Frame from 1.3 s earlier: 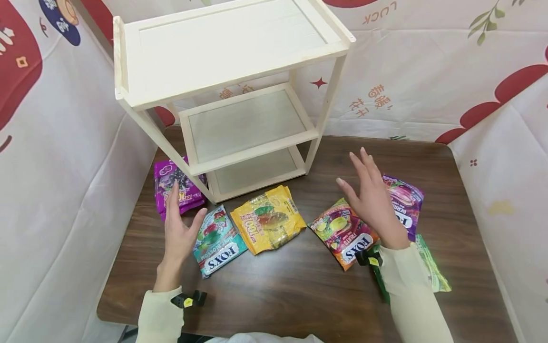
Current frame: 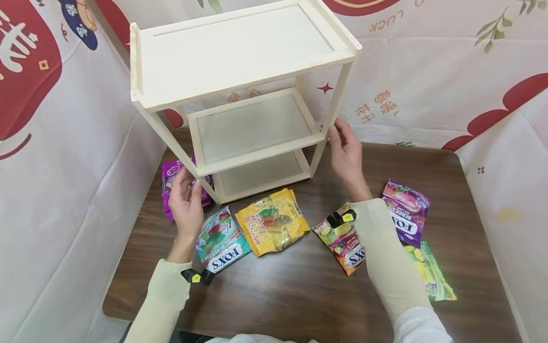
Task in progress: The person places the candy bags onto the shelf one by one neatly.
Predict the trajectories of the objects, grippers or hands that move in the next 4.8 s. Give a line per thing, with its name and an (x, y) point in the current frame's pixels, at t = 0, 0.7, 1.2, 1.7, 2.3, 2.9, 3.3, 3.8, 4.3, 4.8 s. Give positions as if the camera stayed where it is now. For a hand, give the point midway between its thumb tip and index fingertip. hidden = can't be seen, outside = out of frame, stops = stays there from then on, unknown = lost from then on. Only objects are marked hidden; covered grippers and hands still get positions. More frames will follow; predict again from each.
cream three-tier shelf: (253, 128) (257, 129) (271, 127) (281, 126) (296, 122) (306, 122) (307, 120) (309, 115) stops
left hand: (203, 172) (204, 169) (213, 161) (224, 154) (237, 145) (246, 143) (248, 140) (250, 135) stops
right hand: (338, 124) (340, 130) (353, 137) (364, 142) (377, 145) (388, 147) (389, 144) (389, 138) stops

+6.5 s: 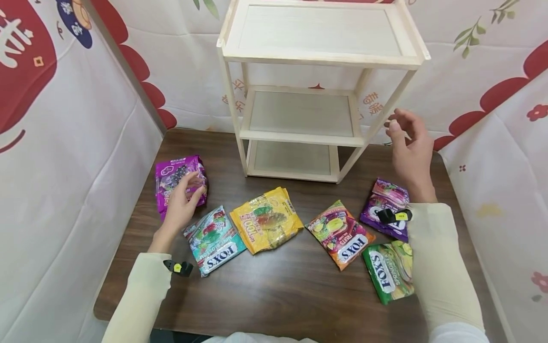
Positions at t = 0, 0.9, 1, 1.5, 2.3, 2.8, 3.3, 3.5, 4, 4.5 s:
purple Lot 100 gummy bag: (180, 185) (180, 185) (180, 185) (180, 185) (182, 183) (182, 183) (183, 182) (185, 183) (195, 181) (194, 182)
left hand: (209, 180) (207, 206) (204, 206) (181, 204) (180, 187) (175, 189) (180, 188) (183, 186) (189, 181) (184, 176)
right hand: (403, 116) (454, 61) (456, 55) (427, 56) (411, 59) (409, 64) stops

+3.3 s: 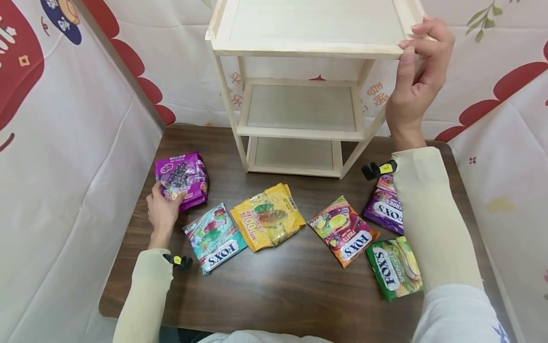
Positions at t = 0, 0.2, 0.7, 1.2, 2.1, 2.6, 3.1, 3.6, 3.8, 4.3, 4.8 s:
purple Lot 100 gummy bag: (181, 180) (184, 181) (193, 179) (193, 180) (220, 184) (222, 187) stops
yellow Lot 100 gummy bag: (268, 217) (268, 217) (268, 217) (268, 217) (268, 217) (268, 217) (268, 217) (275, 220) (279, 228) (285, 241) (286, 241)
left hand: (179, 186) (182, 184) (188, 179) (183, 173) (213, 179) (217, 187) (248, 183) (282, 207) (284, 216) (282, 225) (285, 225)

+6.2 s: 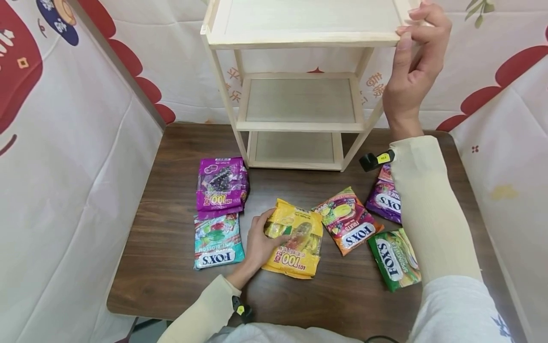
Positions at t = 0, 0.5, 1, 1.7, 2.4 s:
yellow Lot 100 gummy bag: (293, 239) (293, 239) (293, 240) (292, 240) (291, 226)
left hand: (291, 221) (290, 221) (290, 220) (288, 220) (285, 207)

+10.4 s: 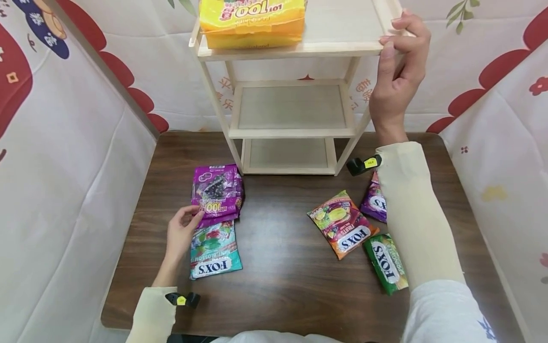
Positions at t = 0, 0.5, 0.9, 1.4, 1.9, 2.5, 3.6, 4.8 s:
teal Fox's candy bag: (215, 248) (215, 248) (217, 247) (231, 246) (250, 240) (265, 243) (275, 223) (279, 201)
left hand: (209, 209) (202, 228) (205, 230) (213, 233) (238, 232) (262, 229) (288, 231) (280, 197)

